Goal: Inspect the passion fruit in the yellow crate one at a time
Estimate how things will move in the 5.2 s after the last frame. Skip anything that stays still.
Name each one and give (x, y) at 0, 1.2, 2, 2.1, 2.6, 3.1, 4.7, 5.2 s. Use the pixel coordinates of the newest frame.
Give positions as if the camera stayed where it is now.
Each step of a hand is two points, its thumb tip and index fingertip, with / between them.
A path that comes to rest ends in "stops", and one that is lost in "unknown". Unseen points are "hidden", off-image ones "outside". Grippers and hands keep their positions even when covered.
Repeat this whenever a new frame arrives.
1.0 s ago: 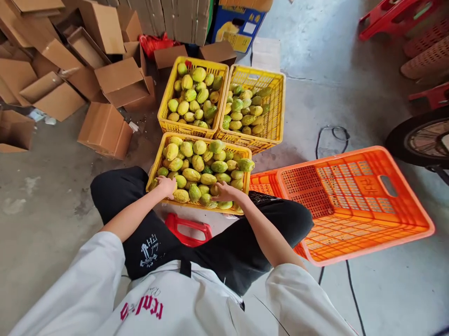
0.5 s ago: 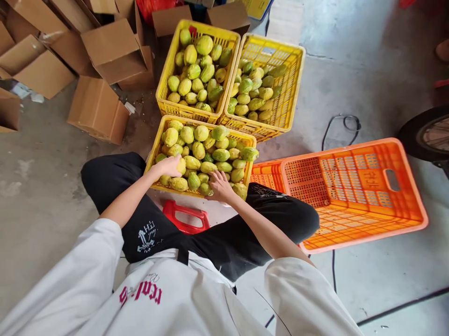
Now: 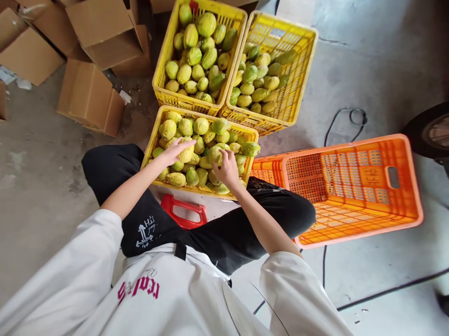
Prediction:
round yellow passion fruit: (184, 150) (180, 143) (185, 161) (184, 160) (185, 159) (186, 159) (188, 164) (188, 162)
green-yellow passion fruit: (217, 155) (211, 164) (219, 164) (217, 163) (213, 166) (213, 166) (209, 166) (208, 168)
left hand: (199, 136)/(191, 141) (183, 125)/(187, 129) (184, 147)/(189, 147) (183, 146)/(189, 145) (189, 145)/(185, 147) (184, 146)/(190, 146) (196, 148)/(191, 151) (190, 141)/(194, 150)
right hand: (210, 163)/(212, 152) (212, 162)/(219, 155) (223, 157)/(221, 150) (221, 158)/(219, 149) (214, 155)/(216, 154) (215, 148)/(216, 155) (211, 149)/(209, 154) (206, 149)/(210, 156)

